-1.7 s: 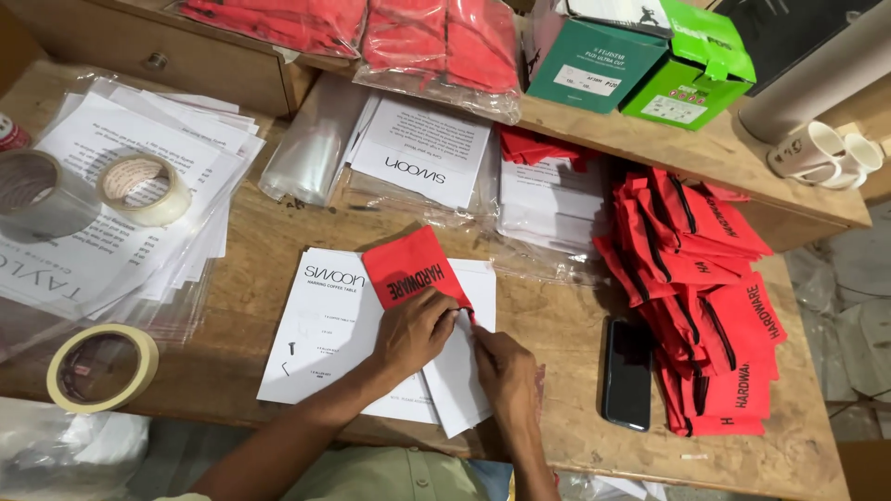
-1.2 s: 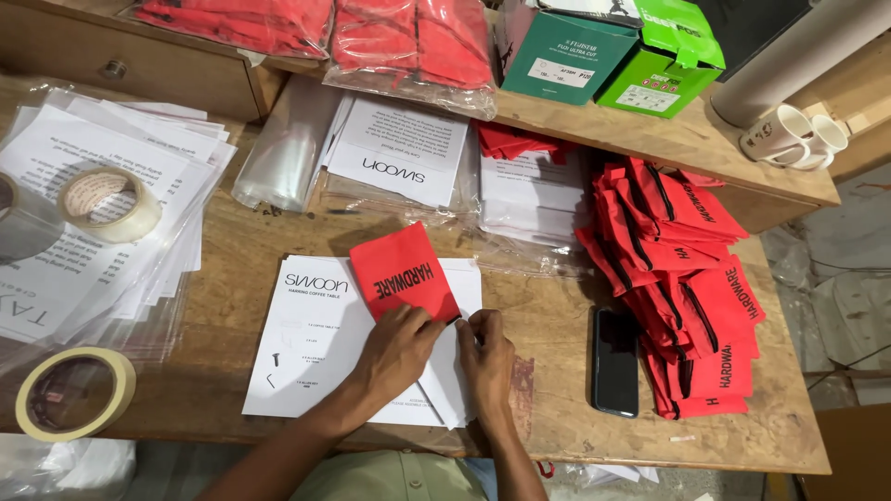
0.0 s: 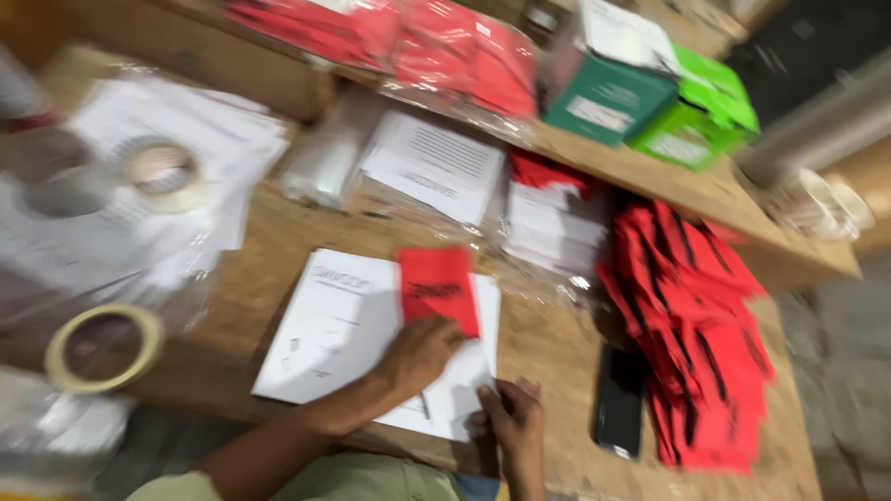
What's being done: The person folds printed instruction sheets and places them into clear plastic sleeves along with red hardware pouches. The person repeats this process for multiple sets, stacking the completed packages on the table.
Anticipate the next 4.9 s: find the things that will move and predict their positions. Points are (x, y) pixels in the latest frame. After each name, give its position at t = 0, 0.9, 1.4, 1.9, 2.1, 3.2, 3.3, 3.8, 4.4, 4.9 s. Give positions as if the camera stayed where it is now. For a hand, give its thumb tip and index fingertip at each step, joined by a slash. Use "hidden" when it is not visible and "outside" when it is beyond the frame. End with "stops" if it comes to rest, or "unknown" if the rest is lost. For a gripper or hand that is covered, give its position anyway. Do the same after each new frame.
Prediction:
red HARDWARE zip pouch: (437, 289) (436, 296) (435, 301) (449, 295) (437, 293) (443, 312) (444, 313) (439, 319) (701, 293) (694, 259)
folded white paper sheets: (457, 390) hidden hidden hidden (487, 354) hidden hidden hidden hidden hidden
left hand: (453, 348)/(455, 341) (437, 367)/(451, 353) (434, 368)/(445, 356) (443, 359)/(456, 345) (440, 365)/(455, 343) (454, 379)/(474, 354) (452, 372)/(471, 350) (452, 371)/(459, 355) (454, 360)/(458, 351) (455, 360)/(458, 351)

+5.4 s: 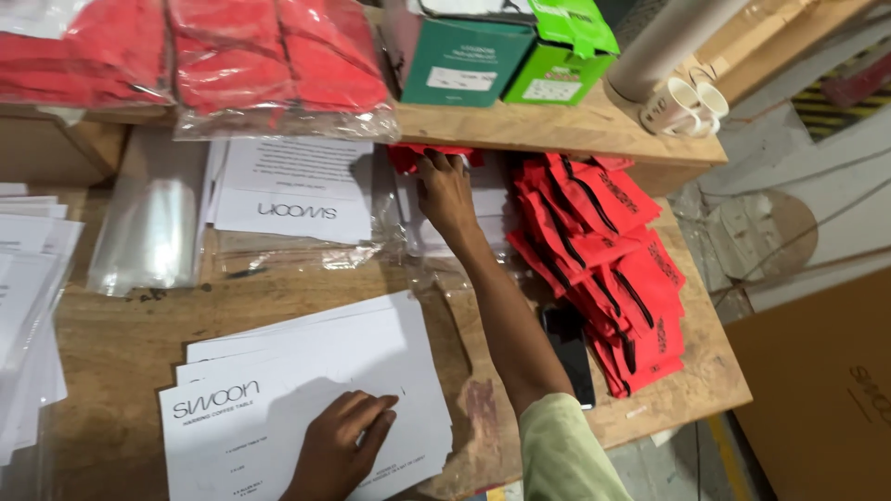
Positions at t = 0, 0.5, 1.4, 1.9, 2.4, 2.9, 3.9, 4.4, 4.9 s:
left hand: (391, 414)/(393, 402) (395, 419)/(399, 405) (392, 425)/(395, 412) (390, 430)/(392, 418) stops
right hand: (424, 183)/(418, 164) (356, 244)/(357, 182) (347, 235)/(356, 220) (345, 246)/(345, 211) (347, 245)/(347, 216) (346, 246)/(342, 214) (370, 232)/(350, 211) (286, 245)/(261, 213) (266, 246)/(231, 206)

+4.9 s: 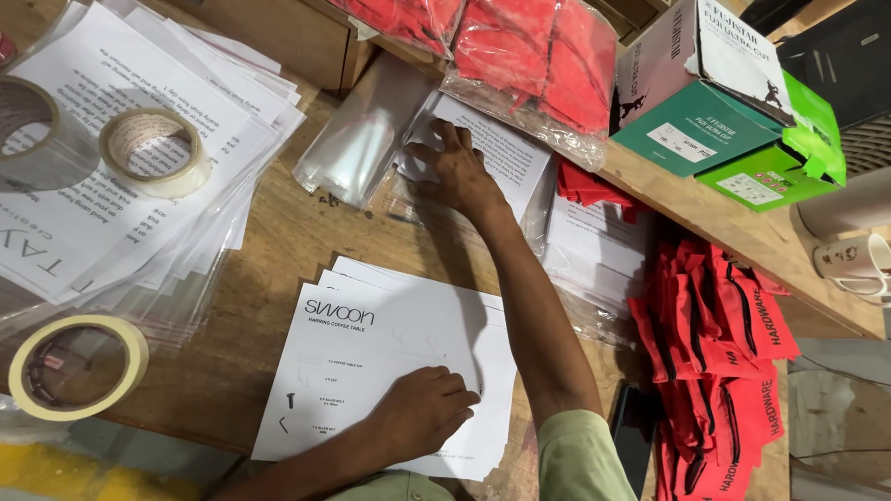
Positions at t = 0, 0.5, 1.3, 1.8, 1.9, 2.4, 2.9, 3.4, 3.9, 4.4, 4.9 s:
left hand: (468, 417)/(472, 404) (469, 417)/(476, 401) (447, 180)/(431, 163) (444, 183)/(446, 174) (444, 183)/(447, 174) (445, 182)/(448, 170) (444, 169)/(448, 172) (441, 173)/(444, 175) (438, 173)/(444, 174) (435, 172)/(426, 149) (442, 173)/(441, 165)
right hand: (417, 196)/(407, 149) (420, 182)/(417, 149) (484, 138)/(461, 139) (464, 164)/(459, 150) (464, 166)/(459, 152) (444, 180)/(444, 156) (446, 182)/(446, 157) (447, 179)/(445, 158) (454, 173)/(445, 161) (458, 170)/(450, 166) (447, 179)/(442, 162)

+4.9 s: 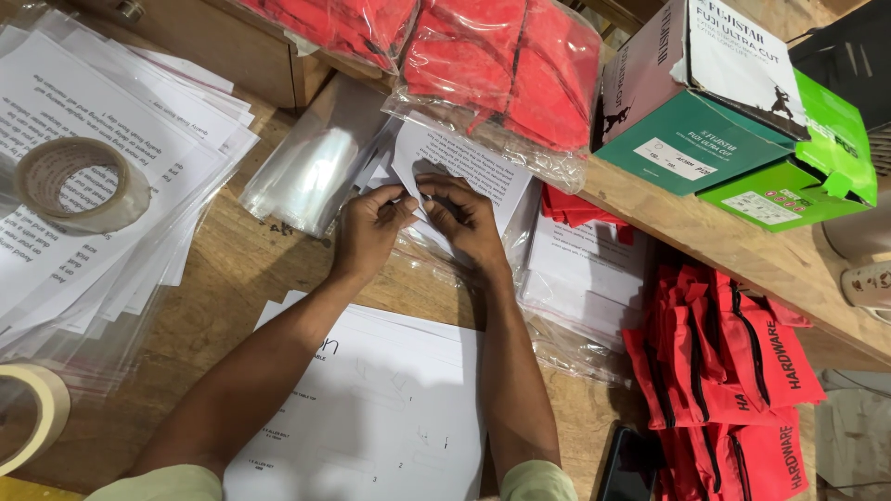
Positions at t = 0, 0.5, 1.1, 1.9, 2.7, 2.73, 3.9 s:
Swoon care text sheet: (462, 175) (463, 177) (465, 182) (446, 178) (437, 302) (446, 309) (497, 333)
left hand: (417, 200)/(418, 190) (414, 200)/(417, 203) (409, 196)/(402, 203) (412, 198)/(397, 195) (457, 357)/(472, 350) (464, 376)/(479, 370) outside
right hand: (423, 207)/(419, 188) (435, 195)/(427, 187) (424, 196)/(445, 158) (462, 179)/(463, 189) (528, 376)/(599, 345) (517, 386)/(587, 347) (534, 401)/(586, 373)

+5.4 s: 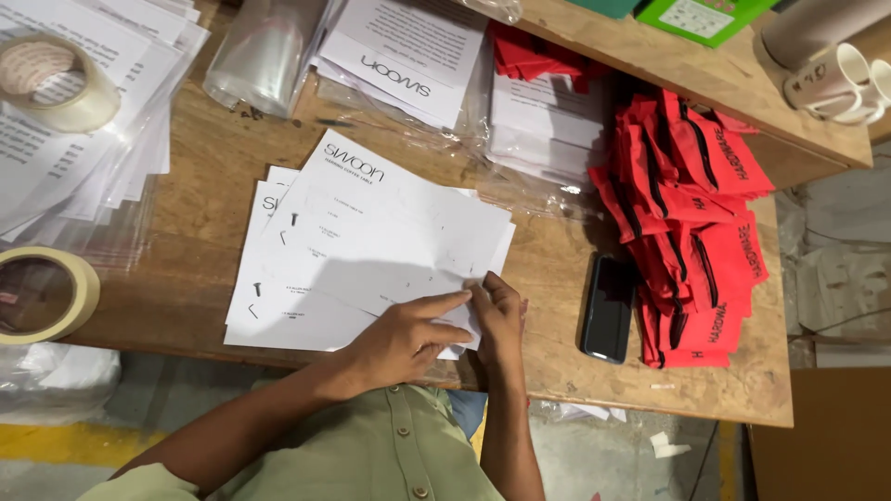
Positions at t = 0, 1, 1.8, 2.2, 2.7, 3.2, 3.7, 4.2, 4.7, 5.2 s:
Swoon care text sheet: (498, 248) (424, 209) (483, 200) hidden hidden hidden hidden hidden hidden hidden
Swoon coffee table instruction sheet: (383, 250) (409, 309) (437, 280) (432, 266) (430, 276) (433, 275) (423, 273) (413, 263) (393, 281) (381, 284)
left hand: (437, 338)/(465, 323) (306, 147)/(354, 108) (372, 172)/(390, 156) (351, 154)/(381, 164) (342, 151)/(382, 173) (376, 211)/(386, 195) (361, 184)/(372, 182) (347, 184)/(360, 177) (324, 199)/(341, 194) (308, 206)/(328, 198)
right hand: (472, 285)/(461, 284) (513, 305)/(500, 285) (533, 300)/(524, 277) (520, 292)/(511, 284) (524, 290)/(511, 288) (519, 279)/(510, 290) (509, 294)/(544, 264) (478, 338)/(518, 283) (475, 338)/(508, 281) (455, 365)/(477, 289)

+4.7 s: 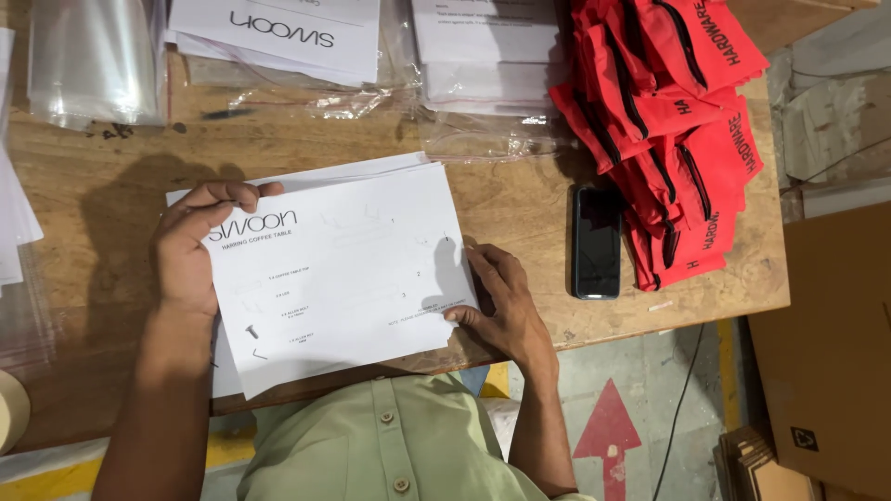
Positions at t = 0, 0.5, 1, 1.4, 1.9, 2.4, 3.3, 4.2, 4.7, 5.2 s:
Swoon coffee table instruction sheet: (345, 276) (330, 282) (331, 281) (334, 280) (330, 277) (339, 266) (295, 277) (284, 281) stops
left hand: (226, 214)/(244, 204) (212, 226)/(232, 210) (214, 232)/(235, 213) (204, 223)/(215, 212) (188, 232)/(204, 219) (196, 224)/(209, 199) (157, 210)/(193, 175) (185, 202)/(210, 205) (168, 195)/(203, 214) (160, 199)/(199, 215)
right hand: (445, 322)/(468, 251) (430, 352)/(438, 265) (431, 342)/(442, 268) (458, 285)/(490, 235) (442, 267)/(470, 233) (469, 271)/(484, 231) (379, 335)/(317, 294) (318, 373)/(288, 311) (321, 375)/(309, 305) (323, 378)/(311, 303)

